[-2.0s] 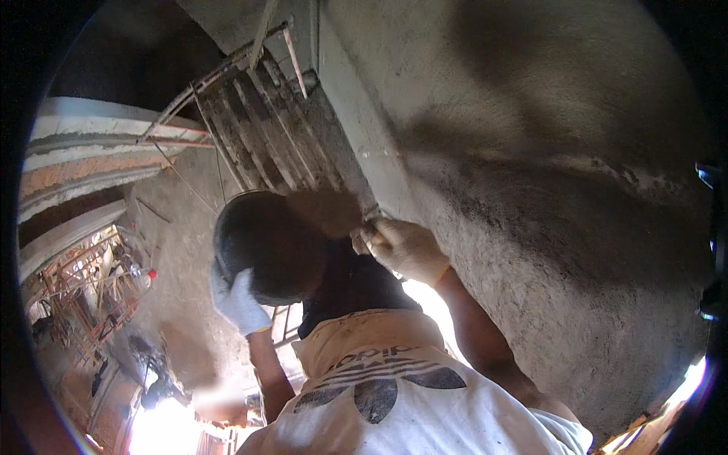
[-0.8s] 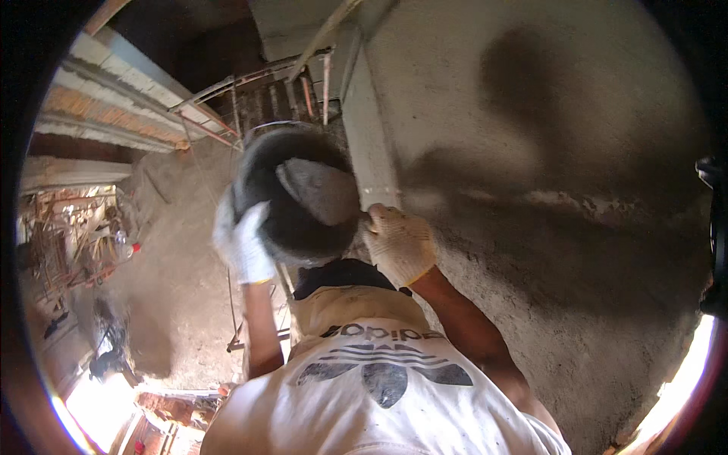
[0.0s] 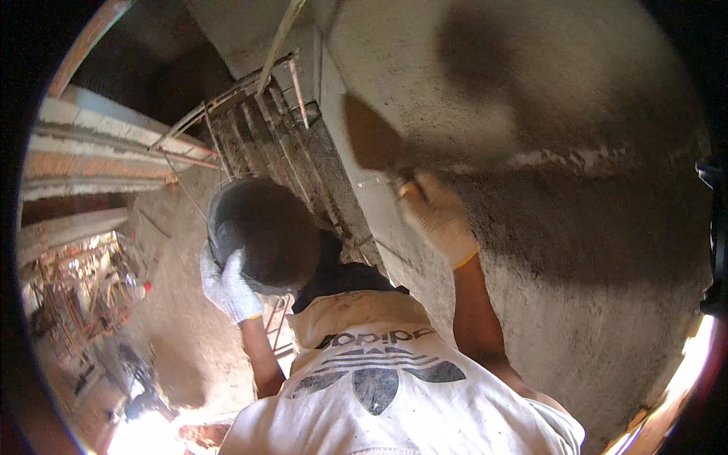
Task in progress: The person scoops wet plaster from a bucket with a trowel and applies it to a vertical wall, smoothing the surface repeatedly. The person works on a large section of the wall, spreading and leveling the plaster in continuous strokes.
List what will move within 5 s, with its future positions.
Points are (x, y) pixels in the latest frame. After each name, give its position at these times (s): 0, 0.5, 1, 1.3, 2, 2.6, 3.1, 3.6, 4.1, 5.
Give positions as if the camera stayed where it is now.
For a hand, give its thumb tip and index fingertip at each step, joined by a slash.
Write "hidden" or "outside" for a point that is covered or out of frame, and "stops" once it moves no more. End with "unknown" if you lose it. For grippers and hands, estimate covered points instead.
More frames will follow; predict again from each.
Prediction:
black plaster bucket: (263, 235) (350, 198) (348, 198) (331, 197) (325, 199) (319, 193) (319, 190) (248, 229) (269, 208) (301, 208)
pointed metal trowel: (373, 139) (332, 221) hidden hidden hidden hidden (322, 206) (366, 188) (349, 159) (303, 225)
left hand: (237, 253)/(212, 238) (323, 194)/(313, 158) (319, 191)/(306, 153) (301, 193)/(286, 156) (295, 198)/(278, 162) (302, 192)/(285, 153) (281, 193)/(258, 161) (220, 242)/(200, 225) (237, 221)/(215, 196) (264, 207)/(239, 172)
right hand: (408, 200)/(411, 194) (363, 237)/(362, 219) (378, 230)/(378, 218) (370, 221)/(372, 208) (351, 227)/(362, 215) (375, 194)/(383, 177) (367, 227)/(379, 220) (371, 198)/(374, 193) (405, 205)/(412, 198) (350, 246)/(355, 231)

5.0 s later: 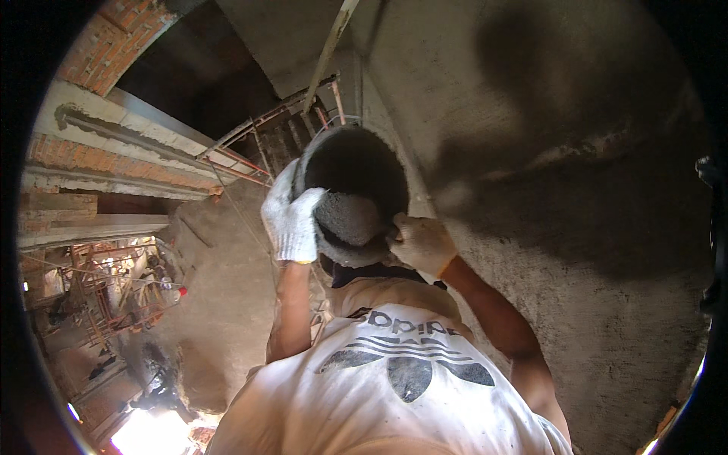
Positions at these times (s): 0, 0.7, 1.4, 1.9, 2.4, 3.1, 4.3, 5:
black plaster bucket: (351, 195) (270, 247) (371, 195) (357, 178) (327, 186) (283, 252) (376, 158) (368, 168)
pointed metal trowel: (350, 218) (482, 113) hidden hidden (332, 186) (445, 105) hidden hidden
left hand: (320, 190)/(298, 162) (242, 256)/(221, 246) (351, 188)/(342, 158) (364, 180)/(362, 142) (289, 179)/(270, 159) (263, 248)/(246, 237) (354, 151)/(344, 117) (367, 155)/(369, 119)
right hand: (393, 239)/(397, 226) (465, 139)/(472, 141) (409, 216)/(411, 209) (405, 207)/(409, 199) (376, 207)/(381, 201) (451, 138)/(452, 139) (403, 207)/(409, 181) (413, 194)/(417, 187)

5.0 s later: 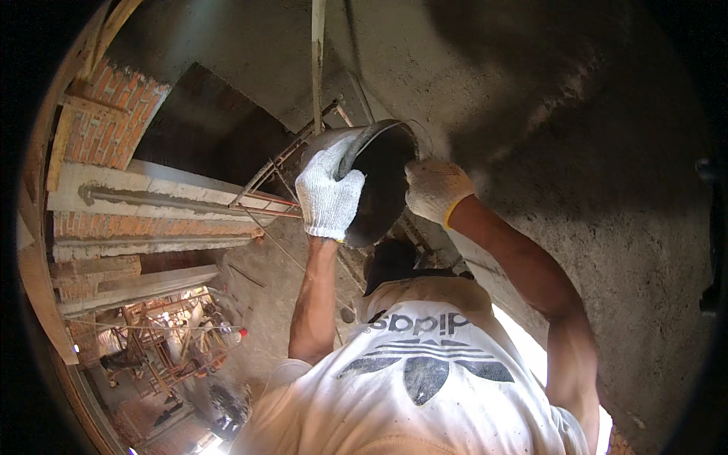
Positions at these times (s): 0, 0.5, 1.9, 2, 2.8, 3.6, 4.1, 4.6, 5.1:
black plaster bucket: (366, 182) (390, 172) (357, 303) (354, 301) (287, 336) (321, 276) stops
pointed metal trowel: hidden (391, 206) (455, 201) (450, 204) (443, 205) (360, 193) (356, 200) (338, 220) (327, 290)
left hand: (355, 172)/(347, 140) (363, 167)/(345, 141) (353, 322)/(342, 326) (353, 319)/(341, 323) (288, 354)/(290, 351) (410, 233)/(417, 235) (391, 231)/(391, 232) (404, 233)/(419, 232) (371, 299)/(372, 303)
right hand: (417, 195)/(420, 187) (422, 214)/(429, 205) (479, 217)/(491, 214) (471, 228)/(483, 223) (460, 206)/(472, 198) (378, 187)/(378, 179) (368, 191)/(369, 184) (354, 214)/(355, 208) (343, 270)/(340, 274)

